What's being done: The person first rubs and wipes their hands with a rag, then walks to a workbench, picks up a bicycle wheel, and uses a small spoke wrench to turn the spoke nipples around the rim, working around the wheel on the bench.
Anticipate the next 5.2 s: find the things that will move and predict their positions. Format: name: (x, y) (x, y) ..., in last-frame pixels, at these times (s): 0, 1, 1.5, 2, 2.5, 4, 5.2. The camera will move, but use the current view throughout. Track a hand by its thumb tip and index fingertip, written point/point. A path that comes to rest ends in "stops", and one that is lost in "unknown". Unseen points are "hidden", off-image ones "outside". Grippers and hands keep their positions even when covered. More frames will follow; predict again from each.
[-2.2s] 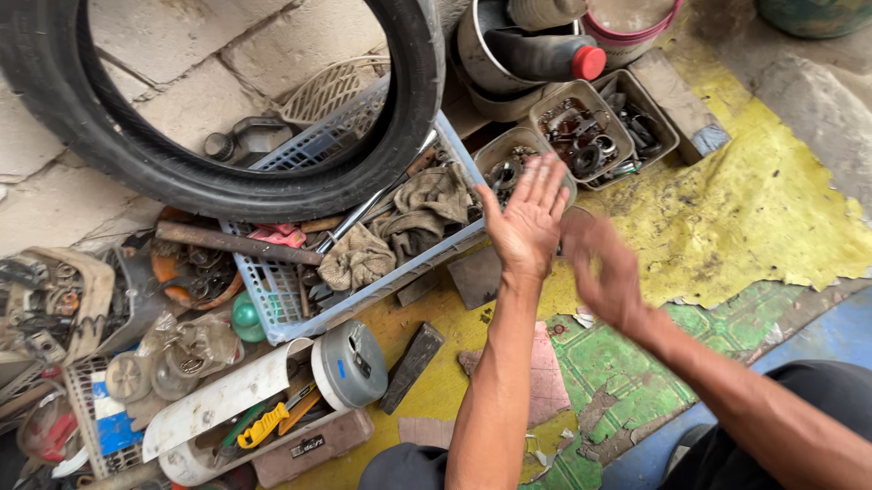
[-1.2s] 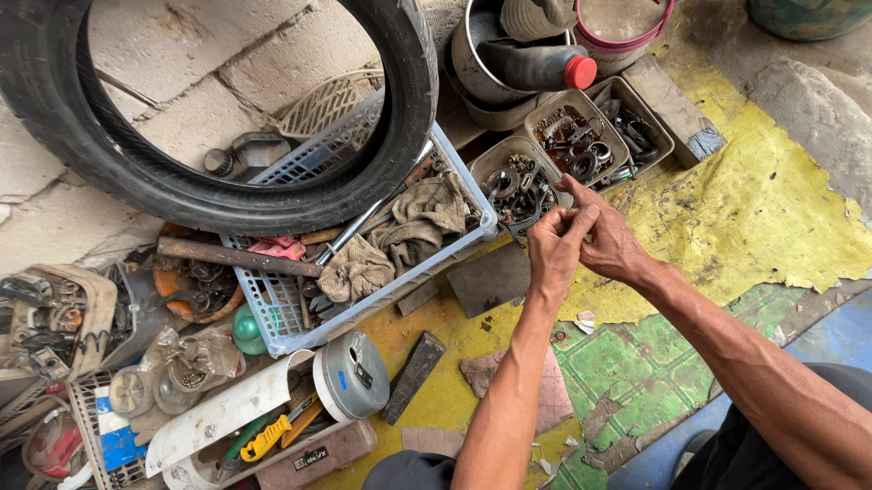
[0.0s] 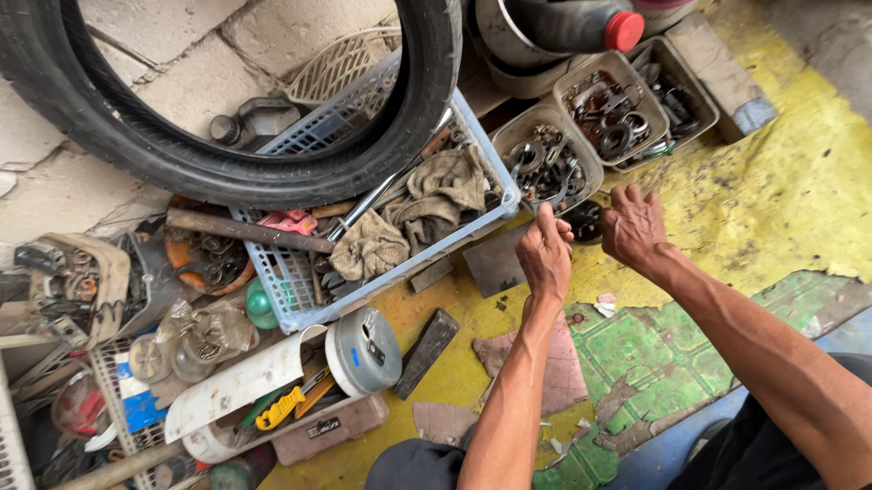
left hand: (543, 209)/(570, 236) (578, 230)/(578, 206) (570, 229)/(583, 207) (605, 231)/(611, 188) (613, 193)/(623, 180) (595, 184)/(614, 189) (553, 175)/(547, 161)
right hand: (610, 227)/(616, 231) (650, 220)/(644, 220) (614, 223)/(610, 197) (611, 208)/(627, 145) (592, 199)/(634, 106) (572, 235)/(586, 141) (632, 156)/(553, 164)

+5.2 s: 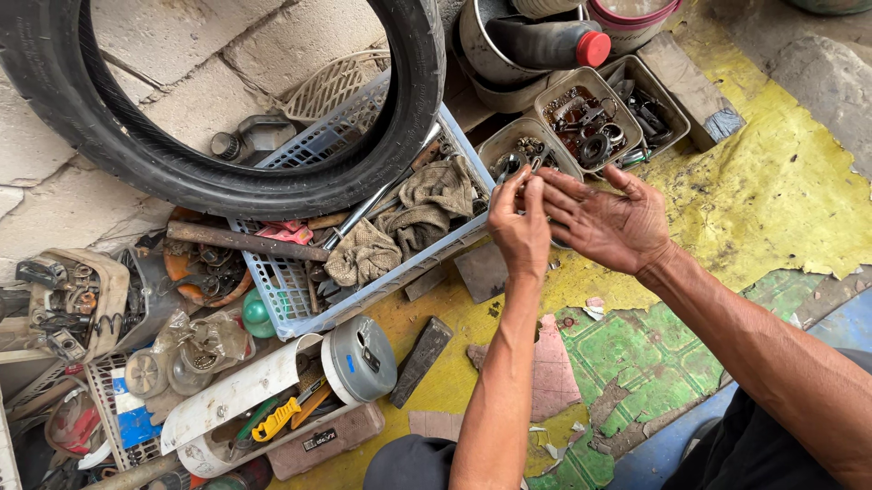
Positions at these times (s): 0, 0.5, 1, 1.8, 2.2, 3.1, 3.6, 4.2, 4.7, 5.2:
dirty olive-brown rag: (409, 220) (409, 220) (409, 220) (409, 220) (409, 220) (409, 220) (450, 166) (467, 195) (480, 204) (474, 204)
left hand: (537, 182)/(531, 169) (644, 213)/(596, 164) (633, 208)/(590, 171) (591, 196)/(577, 151) (590, 199)/(569, 157) (445, 186)/(452, 191) (432, 194)/(460, 202) (474, 188)/(491, 176) (488, 191)/(505, 180) (479, 189)/(494, 170)
right hand: (608, 161)/(536, 171) (702, 131)/(579, 142) (686, 138)/(577, 147) (573, 183)/(577, 140) (579, 179)/(567, 153) (457, 187)/(464, 179) (462, 95)/(474, 113) (493, 183)/(477, 122) (525, 238)/(490, 141) (512, 265)/(478, 154)

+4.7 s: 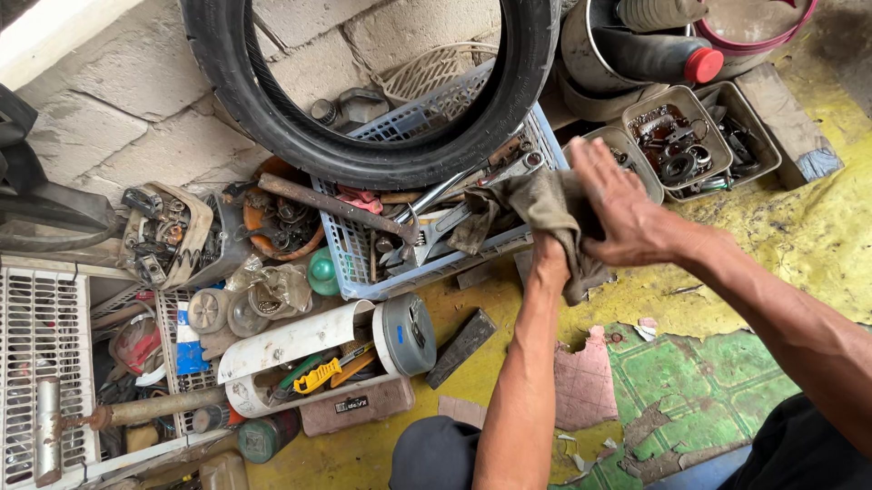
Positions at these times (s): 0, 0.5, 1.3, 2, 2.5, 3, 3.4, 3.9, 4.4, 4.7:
dirty olive-brown rag: (542, 207) (538, 205) (519, 203) (529, 207) (529, 206) (515, 201) (553, 213) (562, 206) (554, 203) (530, 203)
left hand: (559, 192)/(576, 185) (555, 186)/(570, 172) (532, 190)/(554, 175) (527, 181)/(551, 188) (554, 189)/(562, 179) (562, 197)/(563, 187) (541, 186)/(570, 189) (562, 184)/(588, 190) (529, 179)/(560, 172) (492, 191)/(528, 179)
right hand: (593, 241)/(577, 141) (575, 266)/(563, 151) (583, 247)/(552, 185) (580, 263)/(538, 208) (582, 259)/(554, 206) (576, 278)/(538, 189) (571, 216)/(630, 116) (584, 197)/(604, 139) (571, 206)/(554, 199) (549, 263)/(538, 228)

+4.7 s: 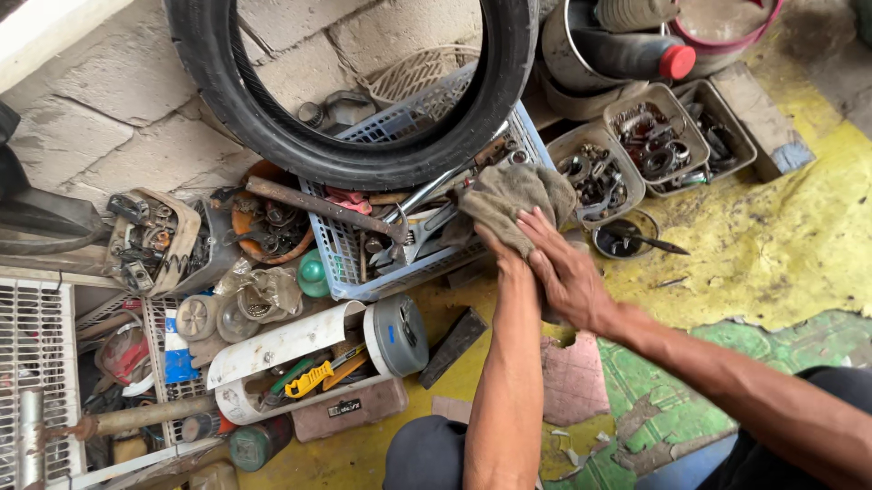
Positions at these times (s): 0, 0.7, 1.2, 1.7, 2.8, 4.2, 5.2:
dirty olive-brown rag: (518, 201) (552, 165) (562, 153) (545, 175) (530, 192) (528, 168) (518, 167)
left hand: (480, 190)/(514, 177) (480, 196)/(547, 153) (481, 190)/(572, 159) (470, 190)/(531, 153) (514, 158)/(538, 151) (524, 205)/(522, 175) (500, 148)/(486, 134)
right hand: (537, 257)/(525, 223) (558, 186)/(568, 152) (582, 134)/(577, 152) (538, 199)/(537, 203) (528, 131)/(538, 163) (505, 145)/(506, 147) (511, 136)/(502, 134)

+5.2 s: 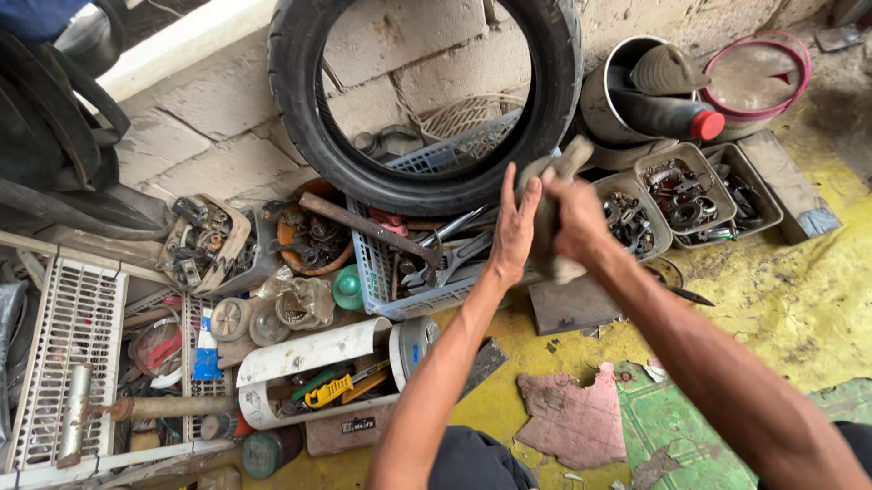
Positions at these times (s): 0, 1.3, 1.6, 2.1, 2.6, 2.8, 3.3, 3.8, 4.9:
dirty olive-brown rag: (553, 204) (538, 234) (526, 223) (545, 205) (528, 224) (514, 249) (509, 266) hidden hidden
left hand: (537, 187)/(523, 173) (489, 186)/(506, 186) (492, 186)/(507, 192) (522, 190)/(500, 181) (489, 205)/(495, 230) (443, 203)/(456, 240) (138, 399)/(148, 421) outside outside
right hand: (547, 177)/(539, 174) (501, 179)/(524, 174) (519, 189)/(524, 195) (539, 199)/(560, 204) (509, 222)/(517, 223) (476, 220)/(491, 218) (319, 236)/(353, 225) (17, 436)/(34, 405) outside

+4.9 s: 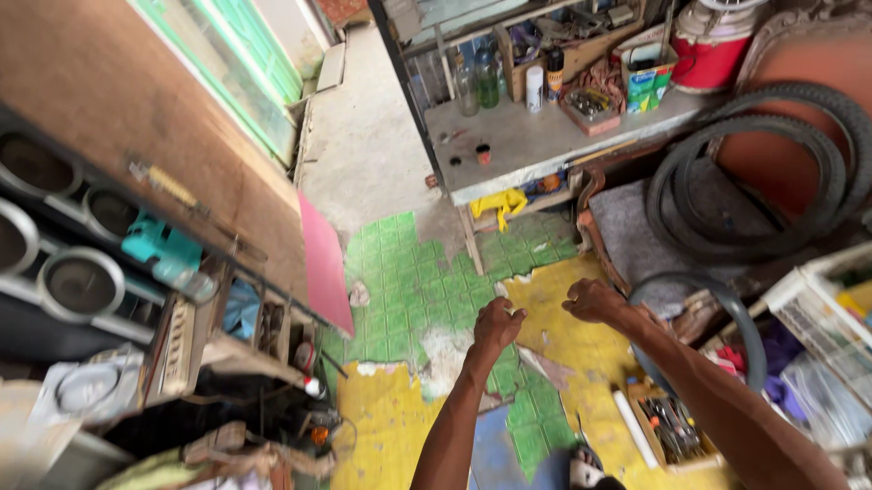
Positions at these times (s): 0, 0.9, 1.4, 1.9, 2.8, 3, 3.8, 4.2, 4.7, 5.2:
small round jar lid: (455, 161) (455, 161) (455, 161) (455, 161) (457, 167) (456, 166) (487, 133) (480, 132) (478, 131) (491, 159)
left hand: (526, 313)/(509, 307) (467, 210)/(460, 213) (451, 194)/(458, 201) (450, 185)/(459, 200) (451, 184)/(463, 200) (450, 182)/(462, 197) (468, 176)/(475, 189) (477, 176)/(482, 187) (485, 179)/(487, 186) (497, 183)/(493, 188)
right hand: (560, 304)/(568, 295) (500, 202)/(506, 203) (473, 196)/(485, 192) (466, 195)/(480, 189) (477, 193)/(477, 195) (474, 191)/(474, 195) (506, 164)/(508, 164) (494, 169)/(495, 167) (498, 167)/(499, 162) (506, 186)/(514, 192)

